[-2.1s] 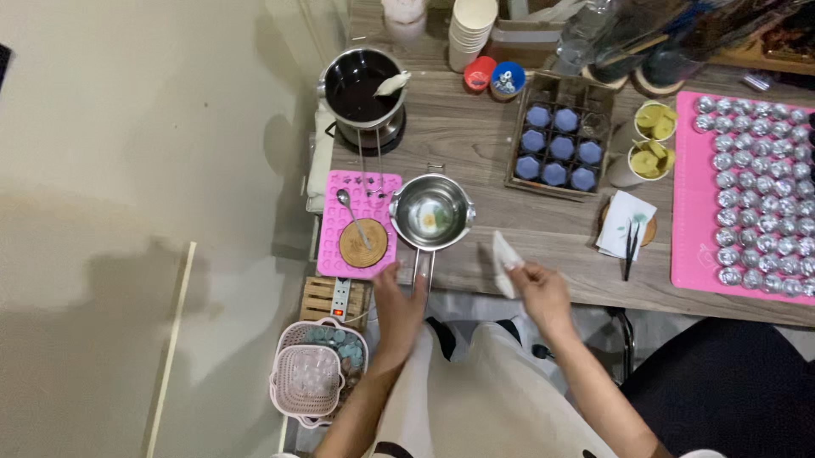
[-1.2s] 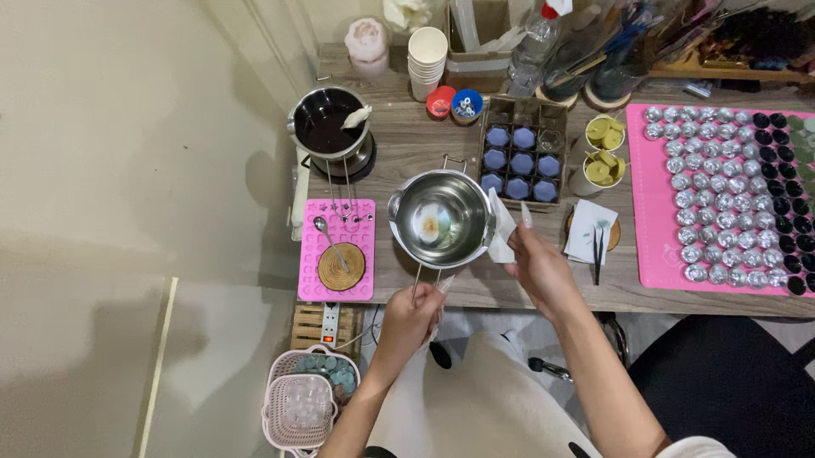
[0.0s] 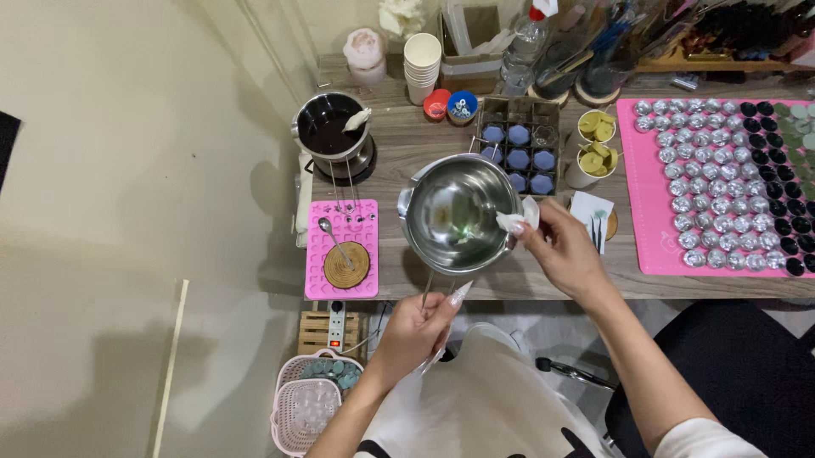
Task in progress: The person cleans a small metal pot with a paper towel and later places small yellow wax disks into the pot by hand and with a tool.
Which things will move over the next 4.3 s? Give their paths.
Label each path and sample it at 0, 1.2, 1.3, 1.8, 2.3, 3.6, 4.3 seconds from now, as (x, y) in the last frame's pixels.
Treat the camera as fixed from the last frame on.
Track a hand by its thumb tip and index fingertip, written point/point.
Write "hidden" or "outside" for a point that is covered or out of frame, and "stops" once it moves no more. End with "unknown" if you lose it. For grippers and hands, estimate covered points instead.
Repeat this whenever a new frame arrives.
small empty steel pot with wire handle: (461, 214) (447, 223) (448, 221) (496, 195) (508, 191) (475, 204) (478, 206)
white paper towel: (520, 219) (446, 231) stops
white paper towel with green stains: (591, 216) (591, 216) (591, 216) (591, 216) (591, 216) (588, 247) (578, 253)
black tweezers: (596, 233) hidden hidden (601, 246) (616, 234) (613, 210) (613, 210)
left hand: (456, 299)/(454, 324) (433, 305)/(431, 329) (438, 300)/(431, 328) (501, 269)/(496, 299) (520, 259)/(515, 288) (480, 275)/(477, 300) (481, 275)/(478, 304)
right hand: (517, 230)/(516, 224) (575, 235)/(577, 212) (592, 244)/(619, 228) (616, 262)/(617, 264) (633, 251)/(625, 251) (596, 254)/(599, 243) (573, 263)/(582, 257)

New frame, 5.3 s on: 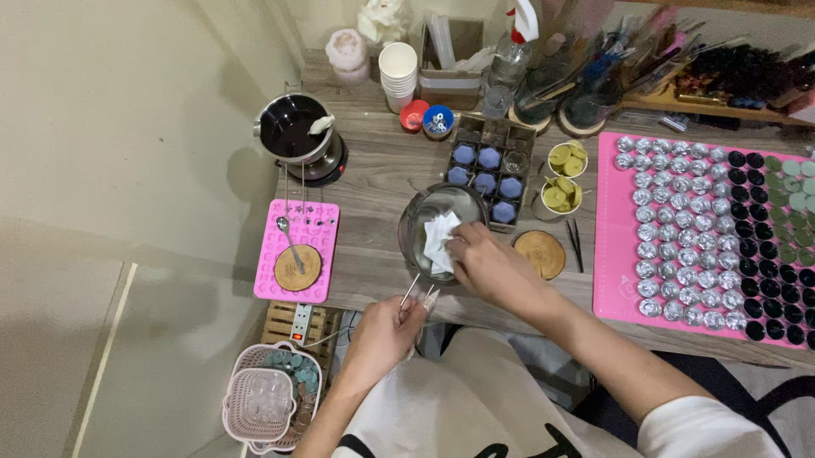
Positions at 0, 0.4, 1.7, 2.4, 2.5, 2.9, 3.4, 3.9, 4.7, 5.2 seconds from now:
small empty steel pot with wire handle: (441, 229) (449, 227) (454, 224) (161, 242) (139, 228) (149, 178) (150, 175) (160, 190) (193, 174) (261, 146)
white paper towel with green stains: (439, 240) (427, 242) (443, 245) (245, 126) stops
round wooden coaster: (539, 254) (539, 254) (539, 254) (539, 254) (539, 254) (550, 267) (396, 226) (383, 160) (383, 160) hidden
steel pot of dark wax: (294, 126) (294, 126) (294, 126) (294, 126) (294, 126) (294, 126) (294, 126) (294, 126) (353, 140) (404, 158)
left hand: (425, 305)/(413, 323) (430, 307)/(425, 320) (443, 305)/(435, 319) (214, 320)/(225, 335) (192, 306)/(204, 324) (173, 257)/(186, 273) (175, 250)/(188, 271) (190, 260)/(202, 275) (213, 242)/(221, 257) (267, 212)/(273, 226)
right hand: (457, 266)/(450, 250) (426, 248)/(422, 230) (454, 240)/(450, 237) (382, 221)/(390, 202) (457, 243)/(484, 230) (531, 276)/(563, 260) (394, 254)/(400, 219) (357, 194)/(356, 202) (368, 202)/(368, 211) (402, 212)/(404, 222)

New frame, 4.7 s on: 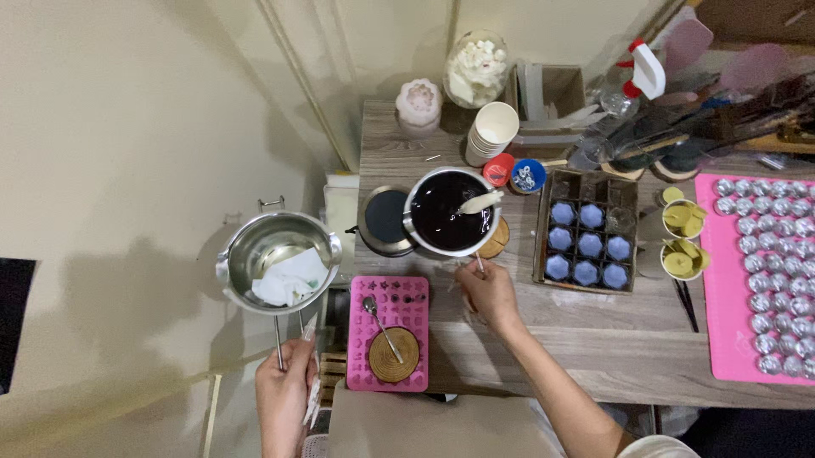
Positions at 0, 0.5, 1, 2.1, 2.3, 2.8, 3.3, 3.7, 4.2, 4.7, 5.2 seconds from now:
small empty steel pot with wire handle: (279, 261) (349, 222) (375, 220) (364, 224) (365, 224) (368, 225) (365, 225) (363, 226) (361, 230) stops
steel pot of dark wax: (452, 211) (500, 223) (490, 223) stops
stirrer with white wrapped handle: (479, 202) (479, 202) (479, 202) (513, 250) (507, 259) (504, 250) (512, 245) (511, 246) (513, 257) (503, 260) (502, 258)
left hand: (308, 339)/(318, 355) (361, 298)/(367, 312) (377, 293)/(382, 309) (370, 295)/(375, 310) (370, 295)/(376, 309) (371, 295)/(376, 309) (366, 293)/(373, 309) (363, 291)/(370, 310) stops
right hand: (461, 272)/(463, 283) (491, 276)/(495, 287) (508, 270)/(528, 300) (533, 265)/(530, 254) (534, 280)/(526, 267) (523, 286)/(515, 276) (528, 268)/(541, 269) (527, 255)/(533, 256) (529, 270)/(518, 281) (511, 271)/(501, 284) (512, 268)/(502, 284)

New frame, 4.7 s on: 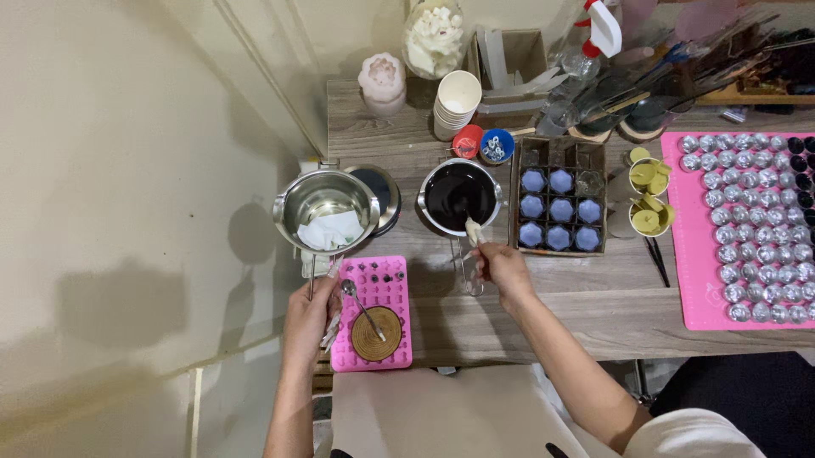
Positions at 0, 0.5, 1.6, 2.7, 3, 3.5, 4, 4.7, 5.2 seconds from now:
small empty steel pot with wire handle: (326, 211) (324, 212) (350, 191) (348, 188) (354, 187) (355, 188) (354, 186) stops
white paper towel with green stains: (330, 230) (330, 230) (330, 230) (330, 204) (313, 193) (327, 208) (303, 199) (310, 190) (322, 172)
stirrer with white wrapped handle: (474, 232) (472, 230) (456, 217) stops
left hand: (332, 277)/(339, 295) (329, 278)/(338, 293) (357, 256)/(362, 276) (361, 252)/(367, 267) (364, 253)/(369, 265) (367, 251)/(371, 265) (366, 248)/(372, 261) (367, 246)/(369, 261) (363, 243)/(364, 261)
right hand: (482, 242)/(473, 255) (483, 239)/(473, 256) (489, 232)/(488, 237) (366, 188)/(356, 181) (361, 187)/(354, 184) (368, 196)/(366, 194) (351, 185)/(348, 180) (355, 182)/(351, 177) (363, 182)/(355, 173)

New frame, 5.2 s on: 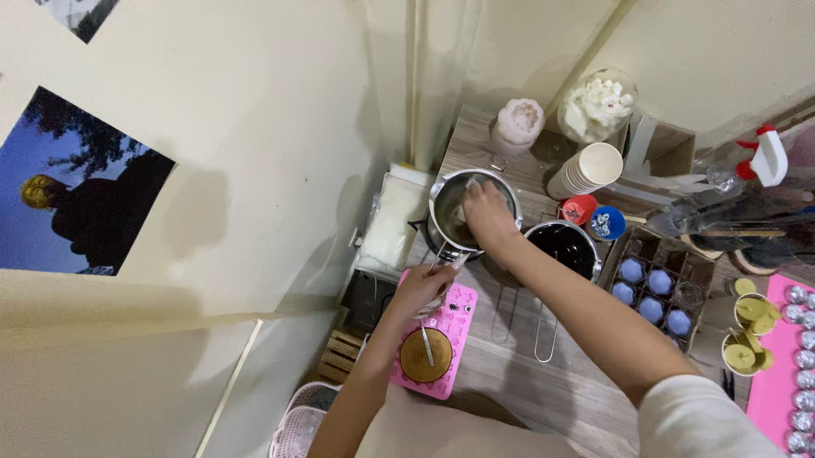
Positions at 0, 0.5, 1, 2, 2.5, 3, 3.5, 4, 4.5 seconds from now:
white paper towel with green stains: (469, 195) (462, 216) (451, 221) (491, 199) (465, 203) (454, 238) (449, 233) (471, 230) (469, 210)
right hand: (474, 214)/(469, 203) (491, 206)/(488, 194) (464, 237)/(450, 217) (510, 189)/(494, 179) (480, 219)/(471, 207) (461, 237)/(454, 227) (462, 233)/(457, 225) (483, 226)/(481, 219) (474, 220)/(475, 201)

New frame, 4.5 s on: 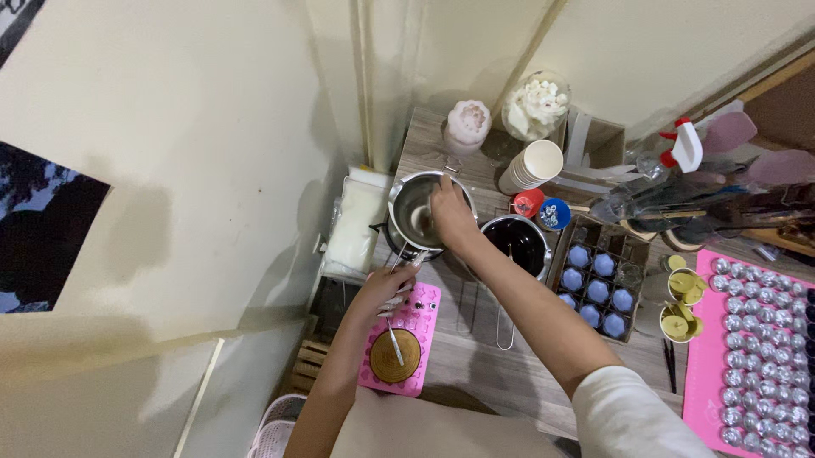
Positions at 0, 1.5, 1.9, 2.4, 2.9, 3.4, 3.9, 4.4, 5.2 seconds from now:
white paper towel with green stains: (430, 206) (415, 210) (413, 216) (412, 218) (414, 216) (408, 201) (409, 222) (429, 202) hidden
right hand: (436, 215)/(436, 197) (427, 219)/(422, 207) (429, 222)/(424, 210) (426, 224)/(422, 216) (425, 220)/(425, 213) (415, 211)/(419, 205) (418, 231)/(416, 223) (447, 217)/(443, 212) (432, 223)/(429, 209)

